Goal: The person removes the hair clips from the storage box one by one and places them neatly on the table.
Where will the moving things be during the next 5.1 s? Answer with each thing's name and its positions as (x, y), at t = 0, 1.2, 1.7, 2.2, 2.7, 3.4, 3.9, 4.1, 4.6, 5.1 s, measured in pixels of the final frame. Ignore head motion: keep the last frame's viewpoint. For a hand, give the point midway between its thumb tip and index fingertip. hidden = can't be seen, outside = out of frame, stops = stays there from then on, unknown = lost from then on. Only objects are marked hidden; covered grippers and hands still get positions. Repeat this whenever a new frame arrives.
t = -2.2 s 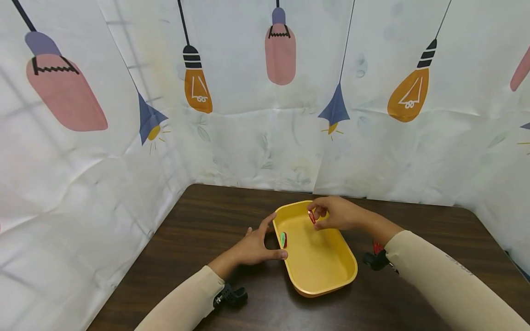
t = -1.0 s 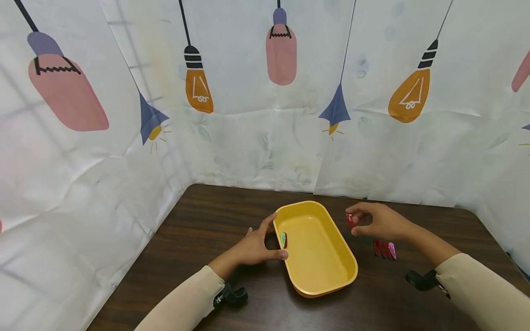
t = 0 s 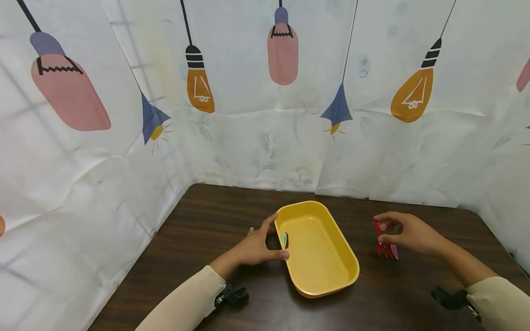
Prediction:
red hair clip: (378, 227) (400, 247) stops
right hand: (371, 231) (394, 251) (394, 255) (393, 256) (393, 256) (390, 239) (375, 224) (369, 219) (345, 210) (320, 208)

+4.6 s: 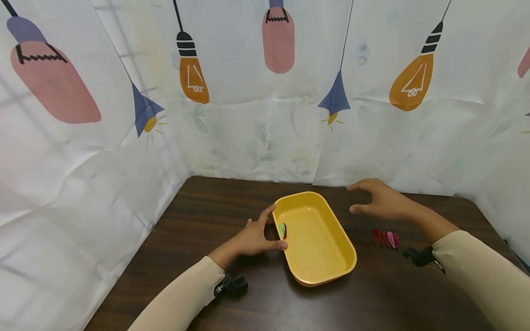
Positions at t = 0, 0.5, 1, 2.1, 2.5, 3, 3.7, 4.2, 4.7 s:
right hand: (342, 201) (318, 200) (297, 204) (278, 212) (274, 222) (275, 231) stops

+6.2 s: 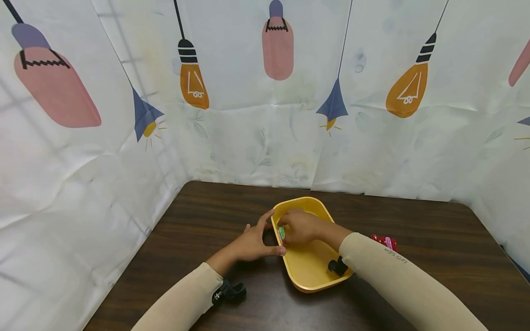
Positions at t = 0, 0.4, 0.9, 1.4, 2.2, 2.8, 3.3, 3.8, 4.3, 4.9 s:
green hair clip: (282, 233) (289, 222) (301, 214) (316, 211) (347, 214) (369, 215) (382, 217) (393, 224) (397, 231) (400, 241)
right hand: (273, 237) (281, 226) (291, 218) (307, 215) (337, 217) (360, 217) (374, 220) (385, 226) (391, 233) (393, 245)

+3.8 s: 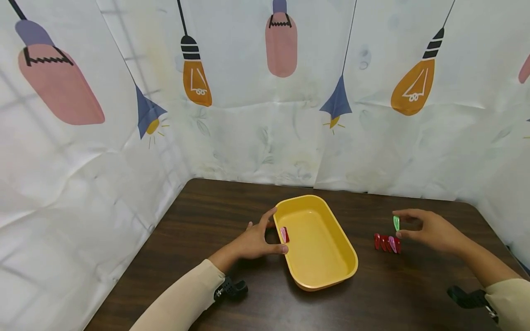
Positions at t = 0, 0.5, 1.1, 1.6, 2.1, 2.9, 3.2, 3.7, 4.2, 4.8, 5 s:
green hair clip: (397, 223) (401, 230) (404, 241) (404, 244) stops
right hand: (389, 226) (395, 233) (397, 244) (397, 247) (397, 249) (382, 224) (369, 216) (350, 210) (335, 209) (315, 208) (310, 209)

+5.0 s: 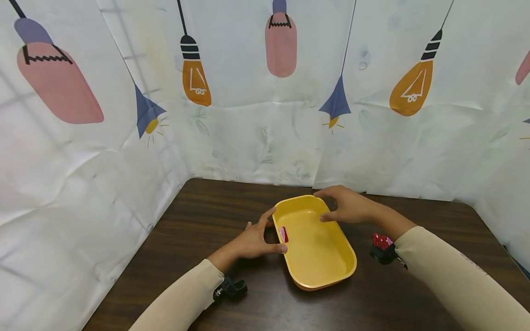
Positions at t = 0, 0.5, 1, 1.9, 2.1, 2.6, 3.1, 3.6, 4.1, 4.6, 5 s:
light pink hair clip: (282, 234) (282, 234) (282, 234) (282, 234) (282, 234) (281, 234) (282, 234) (284, 228) (290, 217) (300, 213) (309, 212)
right hand: (309, 209) (295, 212) (286, 215) (275, 231) (274, 233) (274, 238) (274, 240) (275, 231) (281, 221) (290, 218) (300, 217)

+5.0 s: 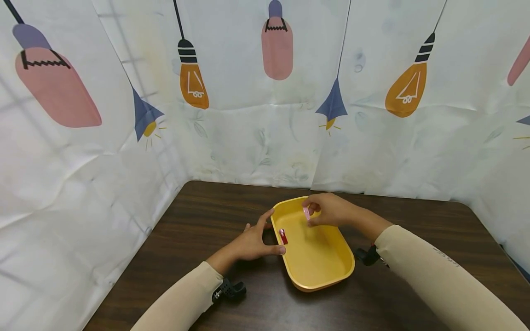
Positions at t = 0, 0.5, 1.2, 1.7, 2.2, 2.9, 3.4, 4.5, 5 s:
light pink hair clip: (306, 213) (319, 212) (343, 214) (356, 216) (368, 217) (390, 220) (398, 225) (404, 244) (403, 246)
right hand: (298, 218) (310, 216) (334, 216) (348, 219) (359, 220) (382, 223) (392, 228) (396, 248) (398, 251)

